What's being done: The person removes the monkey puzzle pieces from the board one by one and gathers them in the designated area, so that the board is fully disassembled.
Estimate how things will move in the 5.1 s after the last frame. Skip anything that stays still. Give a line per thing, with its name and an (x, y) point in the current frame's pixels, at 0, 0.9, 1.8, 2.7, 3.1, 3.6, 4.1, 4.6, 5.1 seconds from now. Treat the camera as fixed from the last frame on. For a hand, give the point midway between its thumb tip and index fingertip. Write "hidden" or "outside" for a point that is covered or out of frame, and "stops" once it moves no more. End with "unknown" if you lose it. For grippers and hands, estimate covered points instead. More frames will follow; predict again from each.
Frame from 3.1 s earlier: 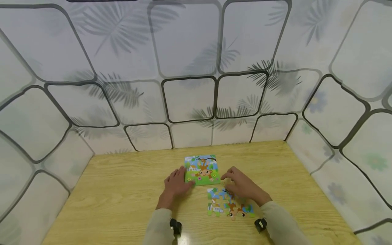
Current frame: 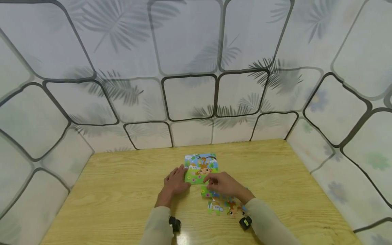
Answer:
green corner puzzle piece with yellow and pink flowers: (206, 192) (214, 224) (215, 228) stops
green edge puzzle piece with monkey body: (202, 180) (202, 180) (202, 180) (202, 180) (201, 178) (201, 177) (206, 179) (212, 193) (225, 213)
right hand: (204, 185) (212, 215) (204, 182) (202, 176) (202, 175) (201, 175) (206, 179) (214, 191) (226, 209)

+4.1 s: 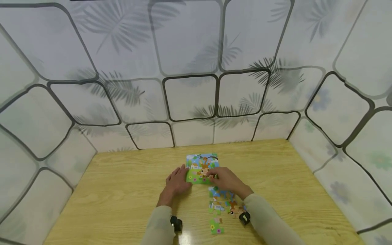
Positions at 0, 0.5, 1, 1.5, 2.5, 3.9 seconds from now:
green edge puzzle piece with monkey body: (207, 179) (213, 193) (226, 213) (234, 227) stops
right hand: (207, 178) (215, 190) (227, 209) (236, 223) (221, 182) (212, 172)

